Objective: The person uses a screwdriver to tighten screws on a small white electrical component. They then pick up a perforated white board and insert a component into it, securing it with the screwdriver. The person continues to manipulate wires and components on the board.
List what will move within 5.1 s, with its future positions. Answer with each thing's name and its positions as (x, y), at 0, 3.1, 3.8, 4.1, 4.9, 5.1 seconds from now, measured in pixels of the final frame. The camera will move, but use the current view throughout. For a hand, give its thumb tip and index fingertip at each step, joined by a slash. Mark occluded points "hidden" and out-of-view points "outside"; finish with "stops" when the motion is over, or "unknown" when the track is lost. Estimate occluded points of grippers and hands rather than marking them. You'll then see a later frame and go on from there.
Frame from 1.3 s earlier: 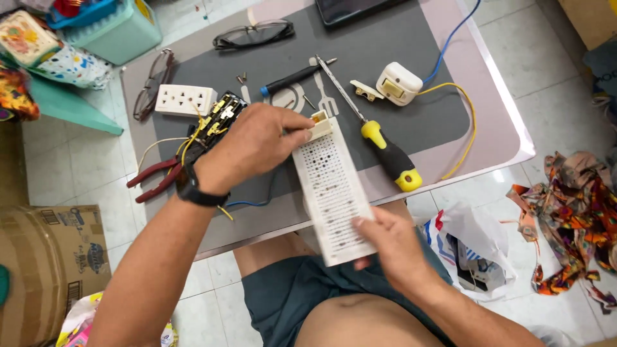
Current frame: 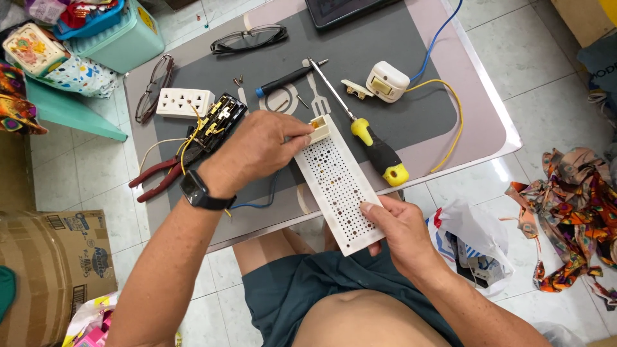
white perforated board: (339, 188) (332, 185) (325, 184) (325, 186) (334, 189) (335, 194)
yellow and black screwdriver: (364, 135) (340, 83) (497, 12) (361, 28) (286, 62) (263, 70)
small white component with brass terminals: (318, 128) (311, 135) (306, 133) (304, 135) (311, 136) (307, 141)
left hand: (308, 136)/(320, 131) (310, 144)/(304, 135) (304, 142)/(300, 134) (300, 143)/(299, 137) (310, 147)/(305, 137) (310, 147)/(305, 125)
right hand: (361, 208)/(354, 202) (370, 99)/(337, 31) (435, 50)/(439, 46) (357, 14)/outside (258, 62)/outside (243, 86)/(210, 14)

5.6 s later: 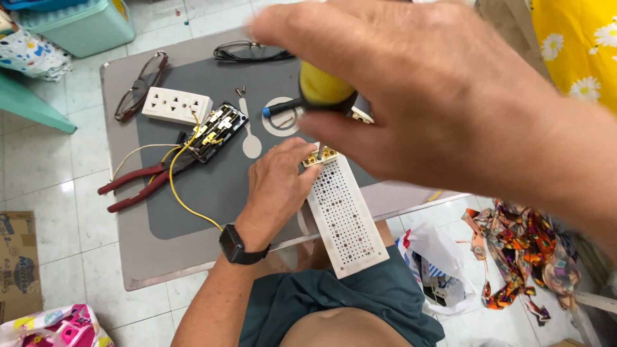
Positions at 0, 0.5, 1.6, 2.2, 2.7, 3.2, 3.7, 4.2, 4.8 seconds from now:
yellow and black screwdriver: (325, 94) (337, 78) (326, 121) (322, 103) (324, 103) (343, 103) (330, 109) (318, 79) (305, 118)
left hand: (317, 167)/(313, 148) (316, 167)/(312, 148) (312, 168)/(308, 156) (316, 167)/(313, 155) (306, 166)/(300, 165) (308, 166)/(302, 169) (320, 161)/(314, 159) (312, 161)/(297, 170) (316, 159)/(307, 148)
right hand: (310, 108)/(283, 29) (306, 97)/(333, 16) (283, 123)/(302, 33) (323, 122)/(257, 25) (268, 129)/(314, 62) (334, 113)/(295, 46) (290, 135)/(323, 53) (307, 109)/outside (278, 121)/(317, 85)

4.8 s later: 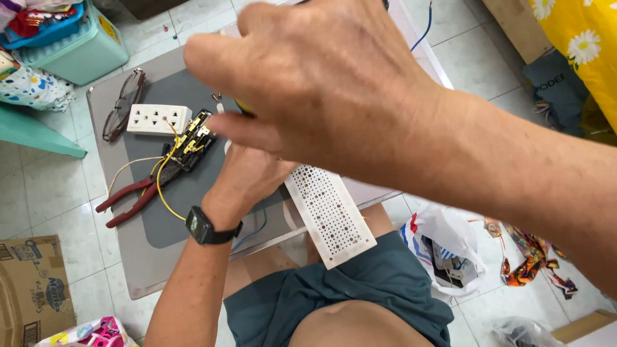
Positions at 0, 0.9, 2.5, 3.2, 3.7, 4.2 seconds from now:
white perforated board: (324, 206) (332, 197) (202, 150) (333, 207) (326, 200) (326, 201)
yellow and black screwdriver: (245, 108) hidden (366, 145) (391, 138) hidden hidden
left hand: (298, 150)/(288, 141) (302, 158)/(296, 140) (251, 125)/(278, 108) (301, 164)/(300, 141) (304, 163)/(298, 146) (304, 163)/(297, 148)

